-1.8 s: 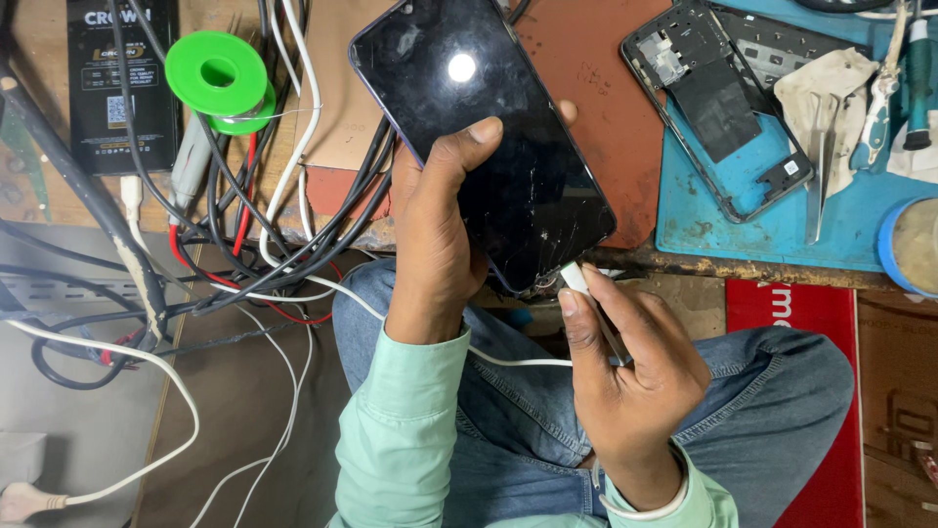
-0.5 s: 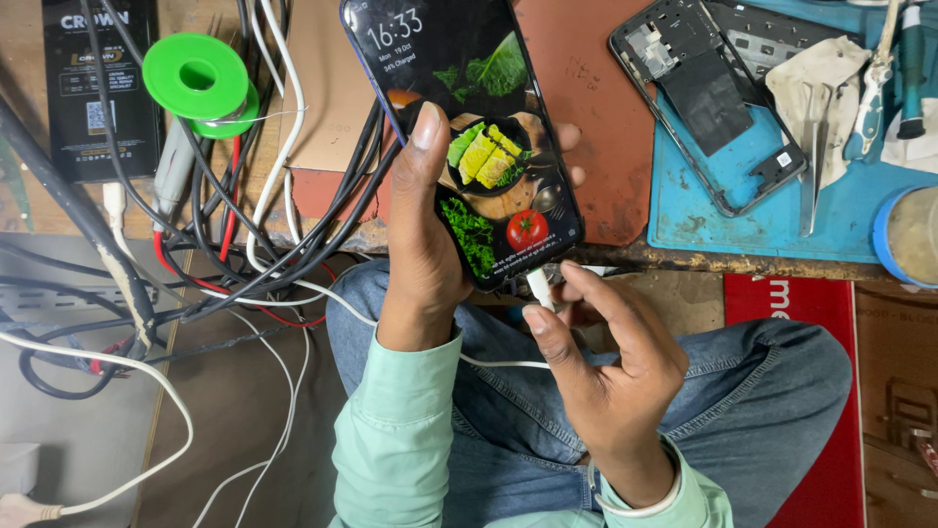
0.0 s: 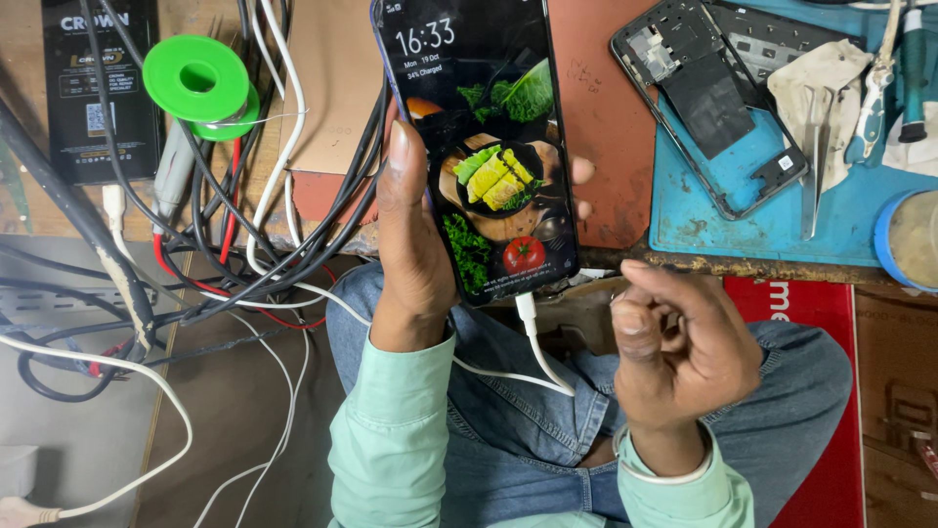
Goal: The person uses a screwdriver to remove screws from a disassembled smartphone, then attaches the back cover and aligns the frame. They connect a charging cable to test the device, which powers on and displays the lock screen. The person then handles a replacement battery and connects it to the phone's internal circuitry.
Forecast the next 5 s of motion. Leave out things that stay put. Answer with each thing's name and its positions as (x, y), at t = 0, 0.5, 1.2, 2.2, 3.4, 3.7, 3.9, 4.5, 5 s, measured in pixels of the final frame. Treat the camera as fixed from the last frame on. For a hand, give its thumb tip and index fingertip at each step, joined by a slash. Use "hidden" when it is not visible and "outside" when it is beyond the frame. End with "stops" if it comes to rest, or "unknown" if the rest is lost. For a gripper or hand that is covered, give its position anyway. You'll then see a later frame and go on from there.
blue smartphone with cracked screen: (484, 147) (460, 152) (439, 166) (479, 226) (479, 220) (344, 200) (283, 85) (361, 32) (354, 36)
white charging cable: (564, 390) (561, 402) (558, 402) (556, 410) (559, 420) (521, 447) (472, 430) (452, 370) (463, 364)
left hand: (385, 134)/(522, 126) (348, 144)/(478, 99) (303, 170)/(472, 121) (382, 235)/(512, 206) (373, 214)/(512, 185) (211, 165)/(360, 136) outside/(312, 41) outside (182, 50)/(188, 35)
right hand: (623, 305)/(642, 260) (618, 241)/(637, 230) (618, 249)/(625, 244) (629, 254)/(633, 246) (635, 246)/(639, 247) (643, 243)/(646, 242) (643, 241)/(643, 243) stops

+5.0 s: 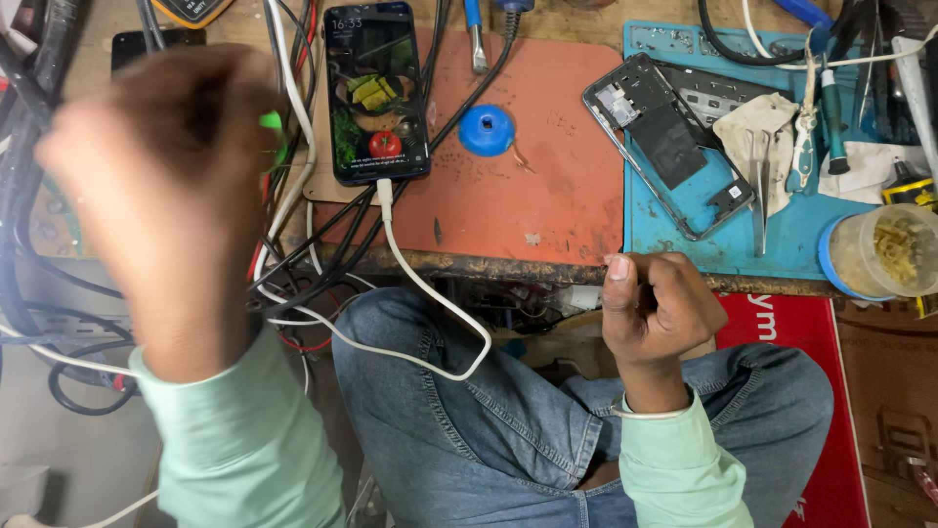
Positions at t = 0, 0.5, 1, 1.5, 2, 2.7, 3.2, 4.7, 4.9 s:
backless smartphone with CROWN screen film: (147, 44) (147, 44) (149, 108) (81, 111) hidden (493, 306) (480, 314) (446, 347) (451, 348)
cream charging cable: hidden hidden hidden (166, 297) (271, 385) (473, 414) (462, 445) (444, 432) (446, 435)
left hand: (244, 101)/(247, 91) (153, 109)/(112, 109) (172, 124)/(92, 127) (94, 94)/(32, 77) (225, 212)/(151, 166) (494, 329)/(456, 271) (496, 361)/(482, 294) (459, 315)/(460, 291) (466, 320)/(463, 298)
right hand: (618, 256)/(621, 260) (616, 255)/(617, 259) (616, 254)/(617, 258) (617, 256)/(615, 260) (617, 257)/(617, 262) (513, 360)/(517, 333) (511, 364)/(502, 330) (534, 365)/(516, 346) (527, 357)/(509, 345)

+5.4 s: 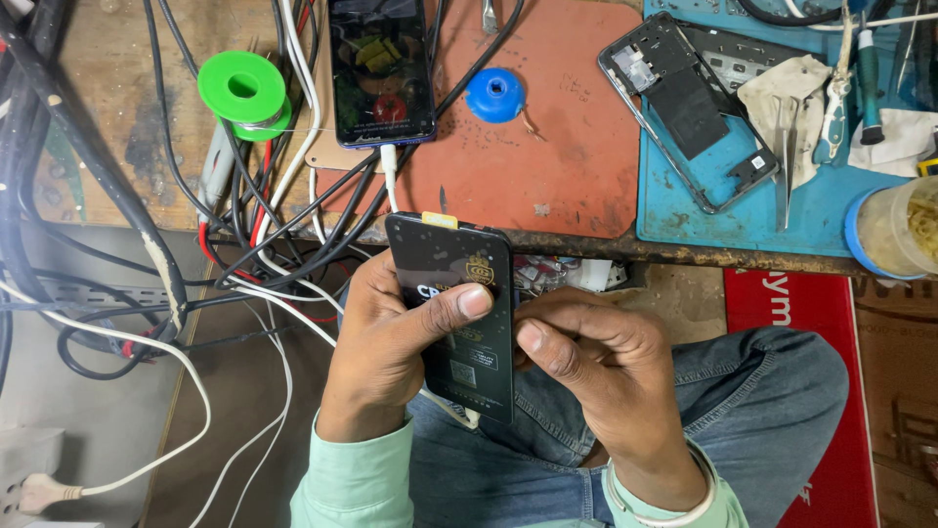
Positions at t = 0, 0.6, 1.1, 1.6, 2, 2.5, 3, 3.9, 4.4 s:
backless smartphone with CROWN screen film: (460, 318) (463, 322) (467, 320) (457, 288) (459, 262) (449, 255) (394, 196) (456, 145) (463, 144)
cream charging cable: (451, 412) (451, 418) (451, 416) (461, 400) (465, 398) (469, 398) (458, 364) (483, 318) (485, 332)
left hand: (476, 296)/(473, 271) (484, 302)/(481, 268) (491, 302)/(484, 268) (488, 262)/(475, 232) (427, 220)/(465, 210) (350, 242)/(484, 214) (290, 206)/(442, 167) (369, 129)/(495, 108) (378, 124)/(504, 106)
right hand: (533, 333)/(515, 329) (532, 334)/(513, 334) (539, 338)/(523, 334) (528, 329)/(505, 310) (535, 309)/(522, 289) (537, 294)/(531, 261) (569, 329)/(561, 313) (537, 316)/(537, 302) (531, 317)/(537, 307)

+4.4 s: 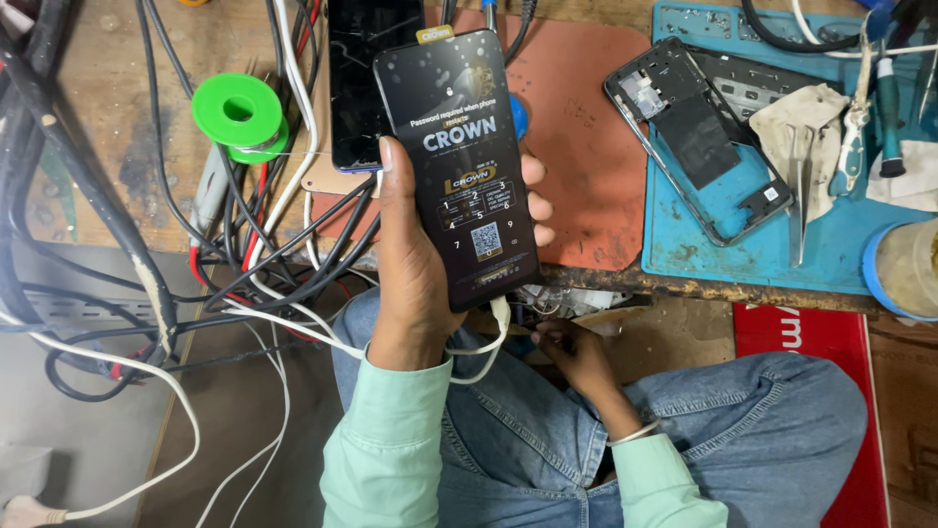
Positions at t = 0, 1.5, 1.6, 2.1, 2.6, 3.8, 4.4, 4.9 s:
backless smartphone with CROWN screen film: (462, 172) (467, 167) (468, 178) (406, 198) (391, 212) (491, 228) (573, 218) (575, 236)
cream charging cable: (481, 367) (527, 363) (528, 363) (522, 350) (525, 354) (361, 370) (525, 405) (530, 414)
left hand: (374, 151)/(505, 133) (357, 151)/(505, 141) (364, 164)/(511, 159) (305, 221)/(459, 177) (297, 242)/(454, 197) (423, 223)/(541, 204) (556, 278)/(545, 217) (565, 310)/(500, 199)
right hand: (533, 337)/(540, 326) (517, 335)/(523, 332) (522, 332)/(526, 330) (519, 369)/(548, 319) (507, 351)/(535, 318) (495, 382)/(538, 326) (587, 323)/(645, 275) (616, 312)/(642, 265)

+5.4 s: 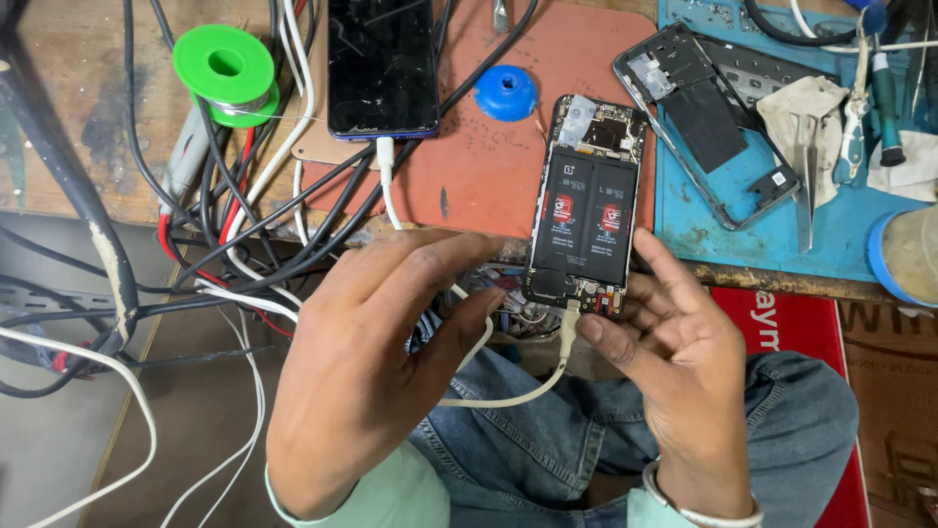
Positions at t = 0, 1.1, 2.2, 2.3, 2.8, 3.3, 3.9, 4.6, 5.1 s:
backless smartphone with CROWN screen film: (589, 205) (582, 156) stops
cream charging cable: (525, 397) (536, 344) stops
white and teal toothbrush: (854, 109) (856, 114) (873, 153) (805, 164) (716, 224) (670, 231) (657, 253) (673, 250) (647, 257)
left hand: (503, 303)/(491, 233) (534, 265)/(542, 227) (572, 314)/(573, 254) (650, 417)/(642, 367) (548, 284)/(485, 272) (566, 252)/(551, 207) (559, 263)/(539, 233) (562, 263)/(545, 233) (566, 262)/(552, 231)
right hand: (589, 325)/(635, 233) (879, 178)/(895, 157) (823, 198)/(817, 170) (768, 206)/(771, 181) (712, 250)/(706, 189) (638, 249)/(671, 223) (639, 277)/(668, 251) (659, 268)/(689, 248) (649, 271)/(678, 249)

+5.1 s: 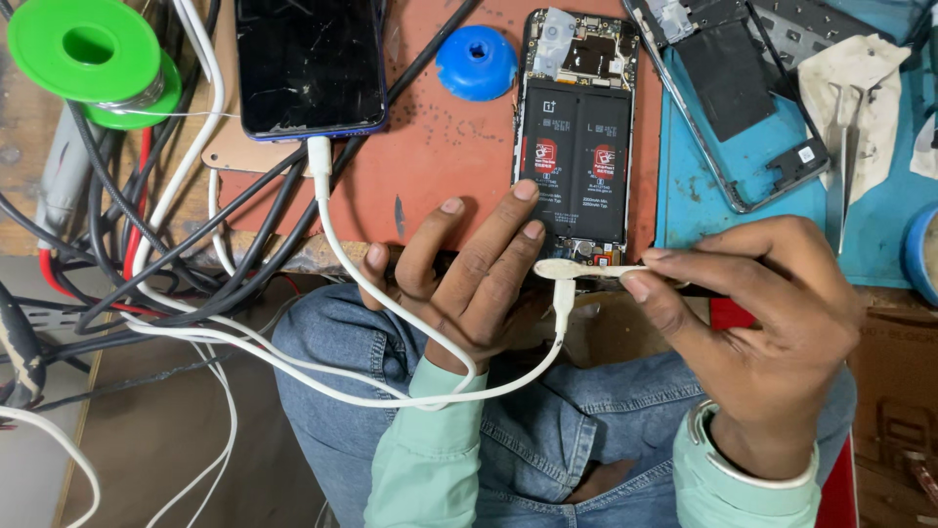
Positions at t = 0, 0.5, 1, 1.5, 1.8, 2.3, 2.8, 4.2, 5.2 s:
white and teal toothbrush: (652, 273) (687, 260) (679, 299) (654, 309) (686, 267) (669, 277) (664, 298) (670, 266) (621, 280)
left hand: (556, 266)/(540, 229) (550, 262)/(540, 228) (555, 267)/(536, 228) (557, 278)/(536, 229) (552, 265)/(536, 230) (548, 275)/(534, 230) (551, 274)/(536, 229) (556, 262)/(495, 254) (537, 261)/(487, 262)
right hand: (652, 275)/(688, 252) (662, 269)/(696, 250) (663, 306)/(695, 278) (654, 299)/(679, 274) (662, 281)/(693, 263) (651, 291)/(681, 264) (657, 306)/(685, 275) (647, 277)/(682, 255) (610, 293)/(644, 268)

